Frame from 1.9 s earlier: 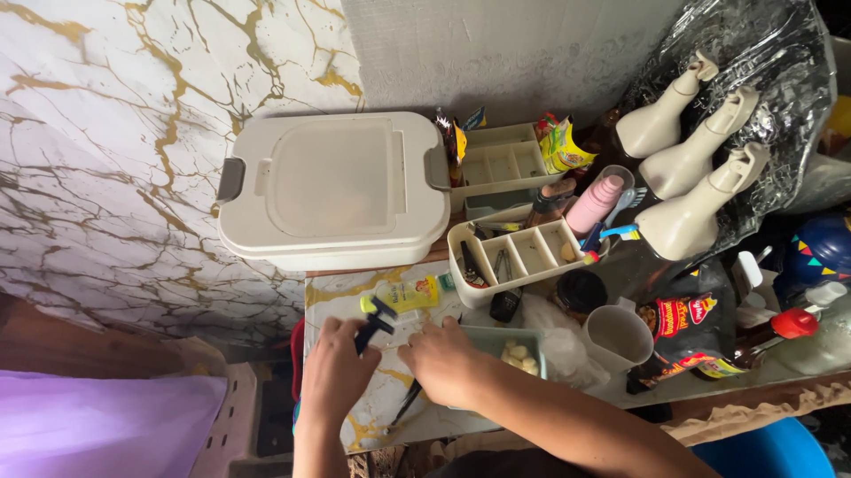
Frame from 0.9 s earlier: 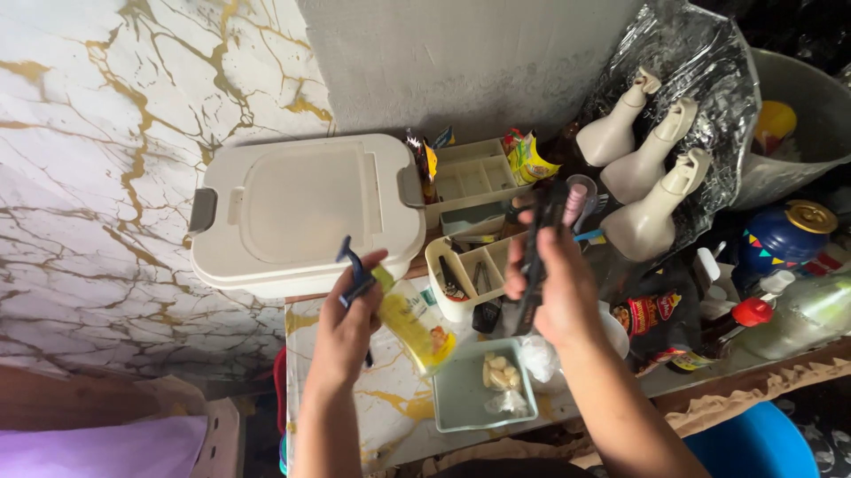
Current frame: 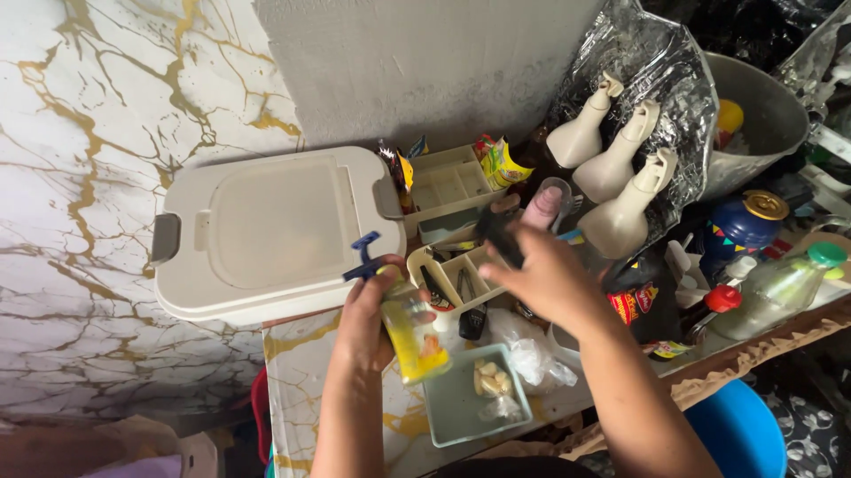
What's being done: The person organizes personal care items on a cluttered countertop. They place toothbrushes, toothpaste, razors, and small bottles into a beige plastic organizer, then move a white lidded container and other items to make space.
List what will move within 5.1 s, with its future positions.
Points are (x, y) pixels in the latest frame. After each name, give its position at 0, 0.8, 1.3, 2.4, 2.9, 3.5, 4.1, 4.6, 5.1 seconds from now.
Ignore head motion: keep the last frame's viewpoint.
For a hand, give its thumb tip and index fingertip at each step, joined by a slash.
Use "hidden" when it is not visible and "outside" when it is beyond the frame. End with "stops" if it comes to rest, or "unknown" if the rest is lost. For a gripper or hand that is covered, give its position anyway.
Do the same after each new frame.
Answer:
blue disposable razor: (366, 254) (431, 285) (420, 332) outside (217, 429) (237, 413) (445, 449) outside (332, 459)
blue disposable razor: (364, 271) (433, 303) (426, 350) outside (228, 440) (247, 428) (439, 471) outside (336, 475)
small yellow bottle: (412, 329) hidden hidden outside outside hidden hidden hidden hidden
black powder sachets: (500, 239) (483, 269) (486, 290) (317, 435) (429, 344) (413, 358) (515, 345) (478, 377) (408, 443)
beige organizer with toiletries: (465, 276) (475, 271) (462, 283) (292, 393) (311, 362) (320, 358) (330, 351) stops
pale green plastic drawer: (475, 394) (475, 394) (475, 394) (475, 394) (475, 394) (475, 394) (469, 393) (416, 431) (369, 405)
left hand: (391, 271)/(398, 261) (440, 318)/(424, 295) (432, 339)/(412, 321) (250, 462)/(223, 456) (264, 419)/(240, 415) (265, 415)/(234, 398) outside/(431, 446) outside outside/(322, 459)
right hand: (485, 267)/(496, 246) (512, 282)/(502, 267) (508, 305)/(510, 292) (351, 409)/(335, 405) (429, 363)/(408, 343) (421, 370)/(404, 347) (506, 371)/(513, 347) (478, 395)/(468, 362) (427, 460)/(408, 418)

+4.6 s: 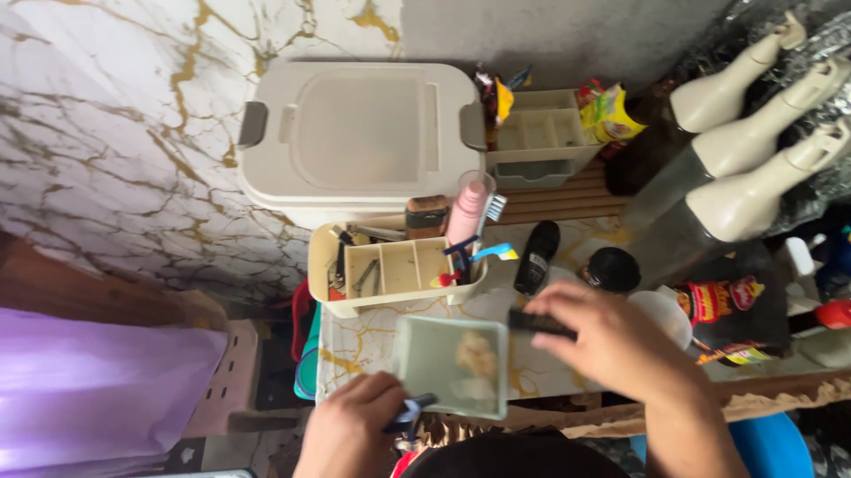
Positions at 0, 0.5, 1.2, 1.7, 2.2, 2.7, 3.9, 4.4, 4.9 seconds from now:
blue disposable razor: (412, 409) (376, 365) (391, 362) (409, 420) (415, 419) (417, 428) (366, 375) (405, 417) (399, 408)
blue disposable razor: (410, 424) (377, 380) (393, 377) (410, 431) (418, 434) (420, 445) (372, 392) (397, 433) (394, 425)
black powder sachets: (541, 325) (449, 371) (441, 360) (473, 375) (460, 323) (428, 355) (475, 358) (471, 352) (543, 343)
pale green plastic drawer: (452, 365) (408, 331) (402, 321) (414, 345) (417, 342) (417, 343) (428, 336) (430, 350) (436, 352)
small bag of garlic cloves: (476, 364) (476, 364) (476, 364) (476, 364) (417, 335) (420, 341) (421, 338) (435, 344) (494, 337)
left hand: (390, 421)/(403, 393) (370, 383)/(367, 363) (388, 390)/(389, 335) (400, 440)/(408, 375) (409, 450)/(414, 380) (409, 457)/(420, 385) (391, 393)/(378, 357) (390, 425)/(391, 400) (388, 428)/(389, 397)
right hand: (536, 343)/(534, 308) (465, 391)/(453, 348) (456, 379)/(442, 324) (489, 393)/(466, 361) (468, 343)/(431, 312) (458, 350)/(436, 334) (485, 385)/(484, 346) (482, 360)/(451, 327) (502, 341)/(495, 308)

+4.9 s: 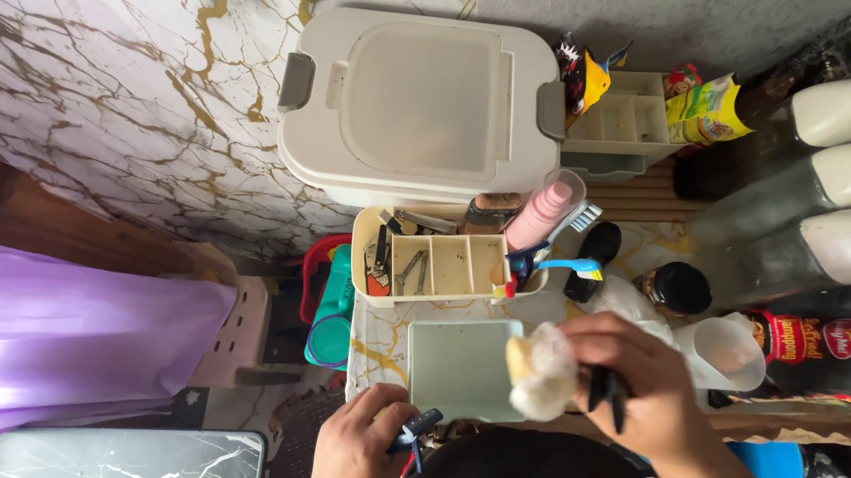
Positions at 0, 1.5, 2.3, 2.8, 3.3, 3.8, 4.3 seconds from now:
blue disposable razor: (418, 426) (409, 352) (351, 348) (269, 335) (225, 293) (173, 293) (250, 216)
blue disposable razor: (412, 445) (410, 370) (360, 367) (292, 352) (257, 309) (213, 304) (277, 244)
small yellow bottle: hidden hidden (390, 425) (361, 415) (347, 356) (320, 338) (332, 272)
black powder sachets: (606, 392) (492, 315) (425, 337) (489, 306) (330, 198) (342, 261) hidden
pale green plastic drawer: (463, 369) (411, 324) stops
small green packet: hidden hidden (444, 277) (419, 298) stops
left hand: (404, 445)/(409, 415) (407, 382)/(409, 331) (380, 354)/(373, 343) (336, 337)/(327, 327) (289, 288)/(286, 277) (244, 276)/(251, 267) (297, 207)/(303, 191)
right hand: (551, 378)/(554, 346) (531, 299)/(521, 285) (463, 319)/(438, 291) (468, 245)/(451, 220) (306, 211)/(310, 182) (324, 246)/(315, 201) (326, 288)/(306, 216)

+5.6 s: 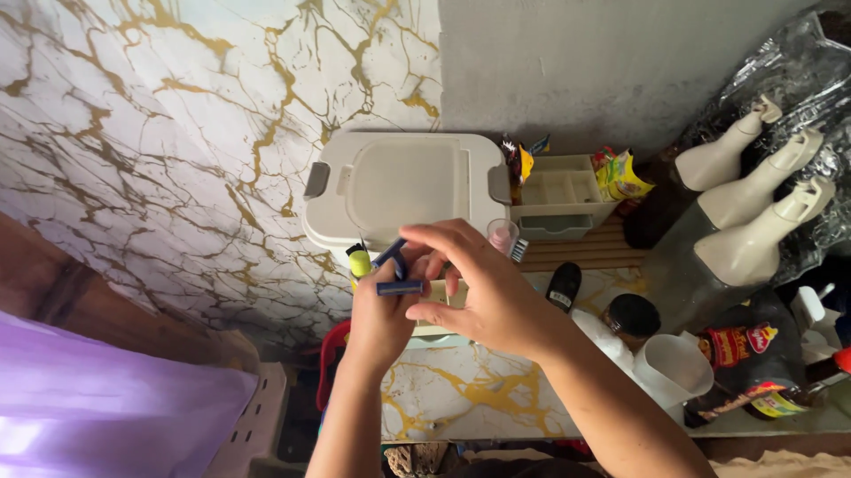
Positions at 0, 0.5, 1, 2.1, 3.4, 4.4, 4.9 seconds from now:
blue disposable razor: (395, 259) (456, 325) (491, 343) (327, 324) (368, 318) (372, 317) (377, 320)
blue disposable razor: (400, 287) (445, 336) (478, 365) (350, 324) (379, 338) (382, 338) (388, 343)
left hand: (423, 277)/(426, 253) (469, 312)/(468, 278) (492, 356)/(490, 315) (354, 305)/(364, 288) (383, 327)/(382, 315) (387, 332)/(386, 318) (392, 337)/(388, 319)
right hand: (413, 315)/(402, 239) (463, 340)/(457, 292) (499, 376)/(503, 296) (478, 286)/(461, 267) (433, 284)/(440, 279) (427, 280)/(433, 273) (430, 278)/(435, 270)

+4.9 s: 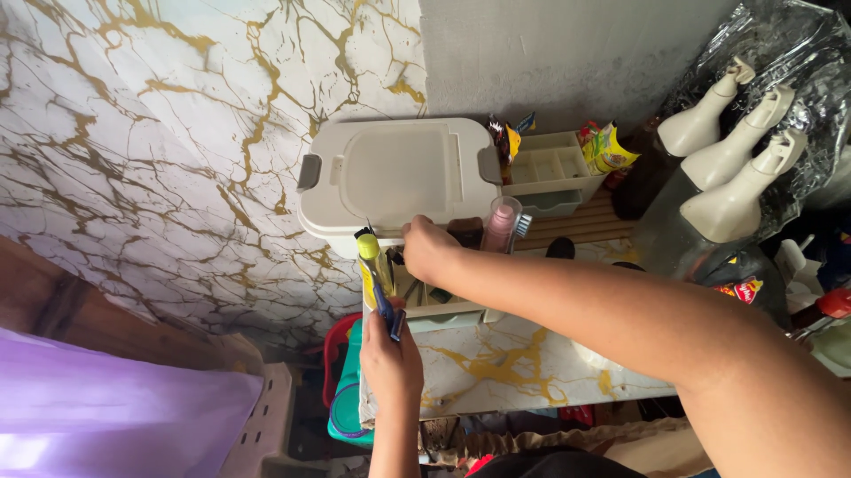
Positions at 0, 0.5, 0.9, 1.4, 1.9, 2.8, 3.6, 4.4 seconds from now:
blue disposable razor: (383, 304) (393, 310) (411, 314) (416, 313) (418, 316) (404, 318) (405, 317) (483, 262)
blue disposable razor: (396, 325) (403, 329) (416, 333) (419, 332) (419, 334) (410, 335) (410, 335) (476, 285)
left hand: (399, 320)/(394, 302) (404, 325)/(396, 303) (410, 327)/(405, 305) (407, 331)/(406, 312) (409, 332)/(407, 309) (411, 312)/(404, 310) (410, 314)/(403, 309) (460, 293)/(465, 250)
right hand: (430, 263)/(434, 254) (434, 262)/(439, 256) (436, 264)/(441, 258) (430, 261)/(437, 259) (434, 284)/(432, 273) (441, 285)/(442, 273) (434, 265)/(435, 263) (514, 219)/(501, 210)

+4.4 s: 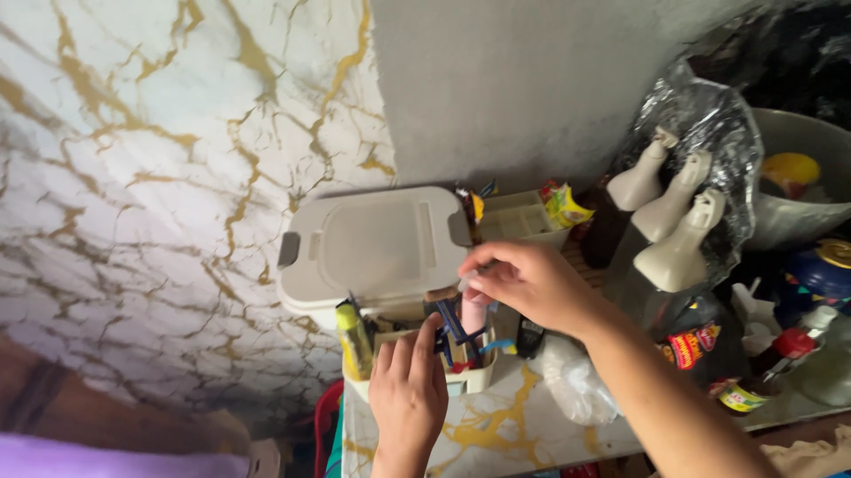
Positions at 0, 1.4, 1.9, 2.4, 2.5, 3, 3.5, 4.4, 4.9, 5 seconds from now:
blue disposable razor: (449, 323) hidden hidden hidden hidden (448, 289) (473, 322) (463, 350) (446, 336) (446, 336)
blue disposable razor: (444, 345) hidden hidden hidden hidden (428, 311) (405, 327) (356, 338) (372, 347) (377, 351)
clear razor cap: (469, 276) (486, 301) (491, 280) (481, 289) (471, 295) (439, 278) hidden hidden hidden hidden
left hand: (431, 353)/(431, 312) (438, 355)/(461, 306) (455, 354)/(474, 308) (444, 345)/(464, 302) (434, 343)/(454, 299) (414, 330)/(419, 293) (406, 332)/(410, 306) (359, 349)/(347, 325) (370, 364)/(357, 351) (371, 364)/(359, 354)
right hand: (471, 282)/(460, 273) (497, 314)/(485, 288) (498, 289)/(487, 265) (488, 297)/(477, 278) (482, 302)/(471, 283) (471, 327)/(453, 290) (500, 303)/(496, 291) (473, 371)/(466, 338) (443, 327)/(433, 305) (430, 317)/(418, 299)

